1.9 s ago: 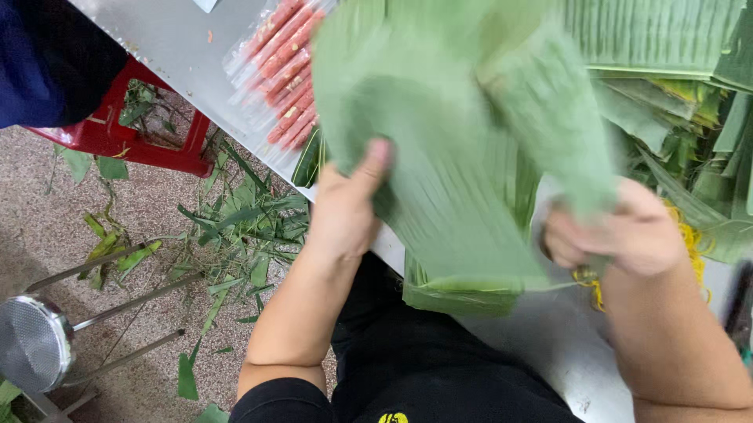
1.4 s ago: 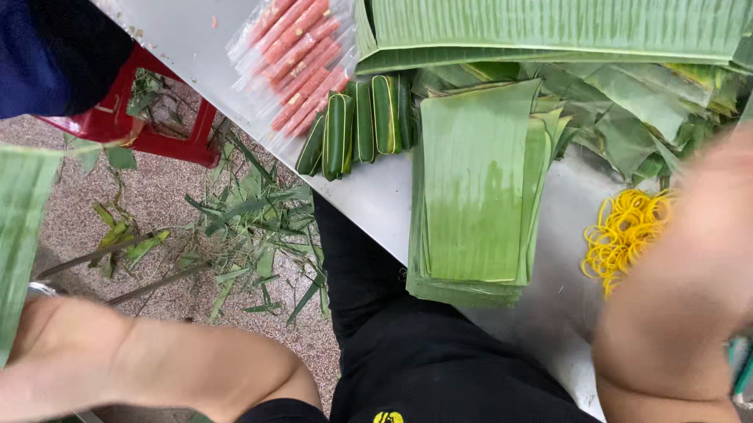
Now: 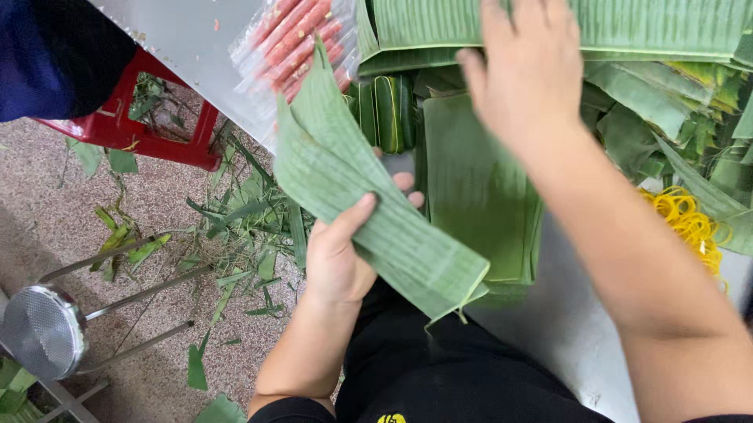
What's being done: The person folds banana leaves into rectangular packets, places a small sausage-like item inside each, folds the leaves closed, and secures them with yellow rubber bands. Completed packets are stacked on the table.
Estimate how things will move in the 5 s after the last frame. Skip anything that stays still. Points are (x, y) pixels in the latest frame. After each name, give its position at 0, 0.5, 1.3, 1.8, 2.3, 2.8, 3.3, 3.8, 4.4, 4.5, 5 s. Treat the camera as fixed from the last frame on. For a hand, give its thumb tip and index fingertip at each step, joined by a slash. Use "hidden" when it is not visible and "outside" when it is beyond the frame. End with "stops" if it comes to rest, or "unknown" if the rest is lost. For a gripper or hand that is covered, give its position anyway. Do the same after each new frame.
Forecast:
long pale banana leaf: (576, 26) (573, 15) outside stops
torn banana leaf strip: (371, 200) (353, 196) (453, 202) (450, 252) (487, 262) (489, 227) (469, 182) (470, 185) (471, 188) stops
pink sausage in plastic wrap: hidden hidden hidden hidden hidden hidden hidden hidden (314, 69) (401, 188) (460, 220)
left hand: (369, 200)/(375, 159) (362, 206)/(372, 178) (433, 251)/(441, 202) (439, 205)/(459, 205) (463, 279)/(451, 271) (420, 321)/(363, 315) (268, 196)/(242, 177) (306, 65)/(292, 52) (327, 123)/(313, 99) (404, 204)/(398, 174) (422, 215)/(434, 211)

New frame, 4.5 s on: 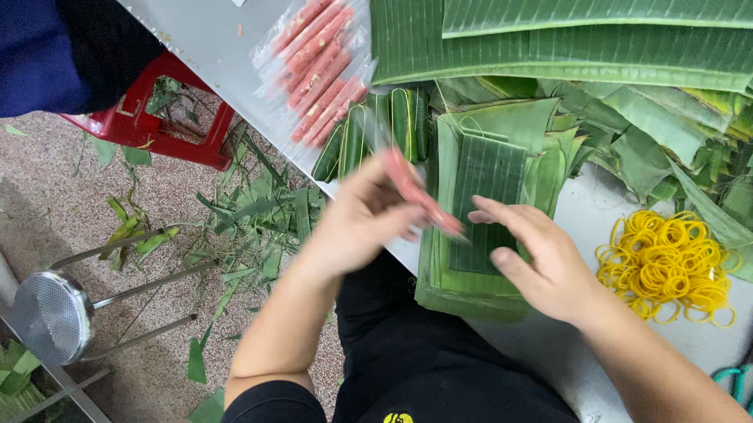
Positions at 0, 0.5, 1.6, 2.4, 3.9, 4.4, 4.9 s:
torn banana leaf strip: (488, 200) (488, 200) (493, 185) (490, 180) (486, 204) hidden hidden
pink sausage in plastic wrap: (418, 194) (471, 230) hidden hidden hidden hidden hidden
banana leaf wrapper packet: (491, 200) (491, 200) (491, 200) (491, 200) (495, 188) (497, 186) (489, 172)
left hand: (419, 210)/(416, 180) (436, 222)/(447, 219) (476, 233)/(480, 216) (472, 230)/(479, 207) (477, 213)/(481, 187) (478, 212)/(476, 195) (474, 190)/(474, 168)
right hand: (490, 253)/(481, 200) (521, 241)/(516, 259) (504, 239)/(497, 213) (497, 225)/(497, 199) (492, 249)/(495, 214) (494, 219)/(501, 192) (492, 189)/(496, 166)

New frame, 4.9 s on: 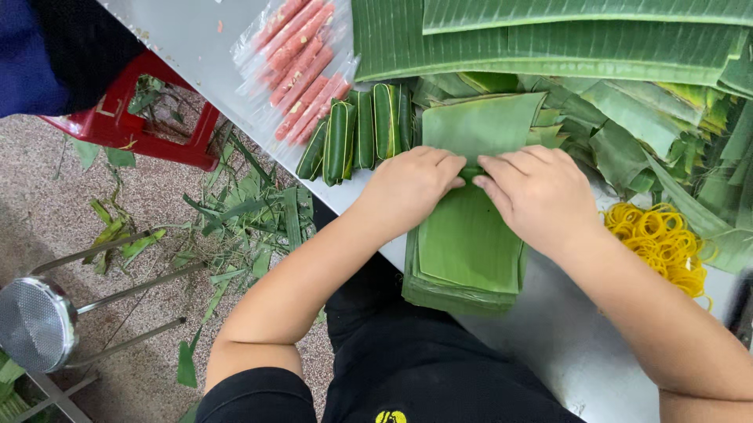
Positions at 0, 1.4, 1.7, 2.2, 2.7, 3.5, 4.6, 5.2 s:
banana leaf wrapper packet: (473, 168) (457, 228) (469, 257) (477, 290) (480, 299) (500, 290) (492, 299) (422, 216)
yellow rubber band: hidden hidden hidden hidden hidden hidden (520, 241) (462, 261)
left hand: (460, 186)/(459, 164) (459, 239)/(466, 212) (458, 281)/(463, 199) (471, 300)/(475, 230) (466, 289)/(481, 305) (494, 324)/(501, 238) (471, 343)/(484, 242) (402, 239)/(449, 198)
right hand: (477, 184)/(481, 162) (476, 267)/(492, 202) (463, 300)/(480, 230) (467, 318)/(459, 259) (454, 312)/(456, 267) (515, 252)/(491, 238) (535, 228)/(520, 238) (482, 336)/(492, 313)

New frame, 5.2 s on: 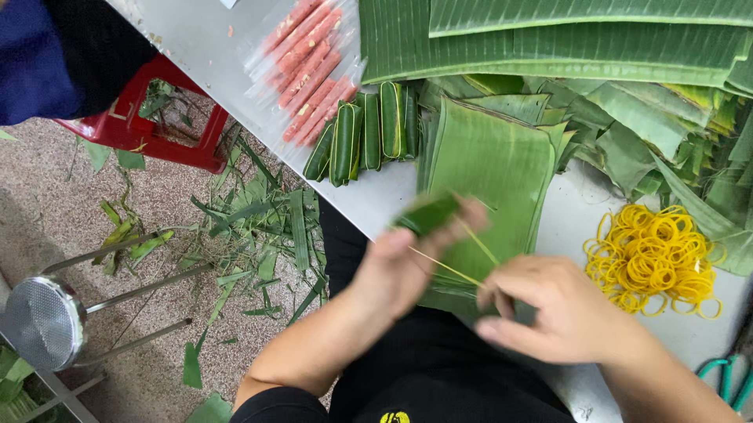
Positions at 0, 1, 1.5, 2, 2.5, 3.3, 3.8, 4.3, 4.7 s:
long pale banana leaf: (582, 12) (582, 12) (582, 12) (553, 56) (526, 98) (540, 83) (545, 77) (714, 3) (651, 15)
banana leaf wrapper packet: (428, 216) (472, 279) (385, 151) (424, 144) stops
yellow rubber band: (468, 261) (505, 285) (467, 214) (430, 144) stops
torn banana leaf strip: hidden hidden hidden hidden hidden hidden (338, 111) (169, 175) (330, 182)
left hand: (409, 239)/(454, 199) (472, 332)/(488, 220) (395, 202)/(382, 128) (434, 194)/(446, 167) (390, 135)/(453, 110) (352, 92)/(396, 72) (354, 117)/(368, 108) (104, 136)/(95, 115) (305, 148)/(320, 119)
right hand: (488, 336)/(498, 313) (514, 260)/(480, 238) (587, 107)/(591, 75) unknown

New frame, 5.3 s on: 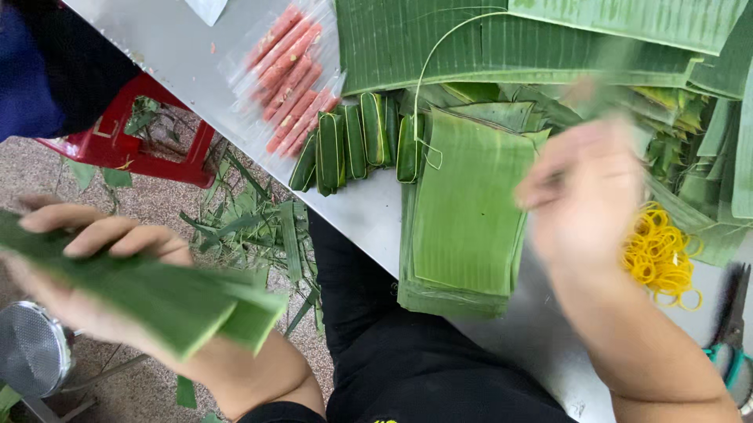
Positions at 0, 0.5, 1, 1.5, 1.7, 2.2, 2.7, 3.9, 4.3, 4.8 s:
torn banana leaf strip: (141, 288) (424, 305) (456, 300) (515, 179) (480, 202) (479, 209) (479, 209) (482, 195) (479, 184) (475, 193)
pink sausage in plastic wrap: hidden hidden hidden hidden hidden (392, 155) (465, 245) hidden hidden hidden
left hand: (34, 245)/(36, 216) (389, 210)/(424, 217) (473, 295)/(474, 276) (301, 100)/(298, 84) (297, 64)/(290, 53) (401, 178)/(395, 144) (431, 236)/(439, 241) (461, 238)/(459, 221) (453, 210)/(455, 200) (433, 288)/(443, 270)
right hand: (541, 155)/(529, 153) (431, 287)/(395, 250) (473, 258)/(501, 253) (506, 258)/(490, 231) (465, 266)/(440, 240) (462, 253)/(457, 212) (508, 251)/(507, 270) (482, 245)/(482, 224) (487, 215)/(484, 194) (478, 228)/(477, 197)

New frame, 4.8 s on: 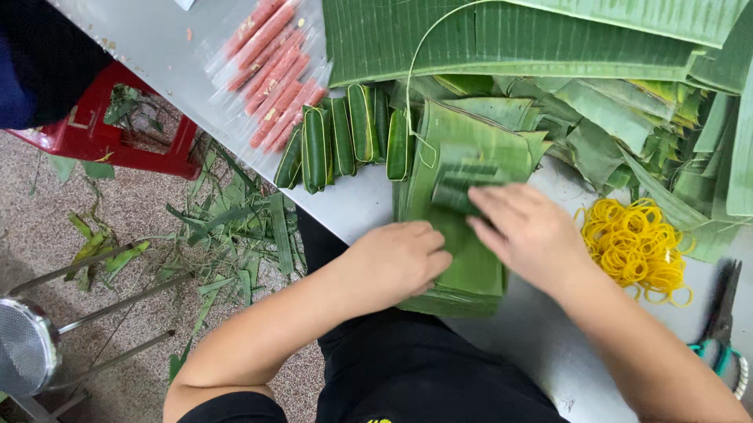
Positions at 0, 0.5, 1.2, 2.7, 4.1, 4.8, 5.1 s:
banana leaf wrapper packet: (467, 200) (470, 190) (465, 183) (456, 227) (488, 268) (524, 276) (528, 257)
left hand: (425, 286)/(436, 267) (449, 228)/(454, 208) (455, 218)/(456, 196) (467, 245)/(466, 190) (465, 319)/(474, 219) (485, 319)/(516, 236) (477, 302)/(502, 215)
right hand: (472, 224)/(471, 193) (475, 236)/(477, 211) (469, 235)/(467, 209) (467, 277)/(462, 225) (504, 252)/(491, 221) (556, 247)/(538, 226) (647, 213)/(654, 209)

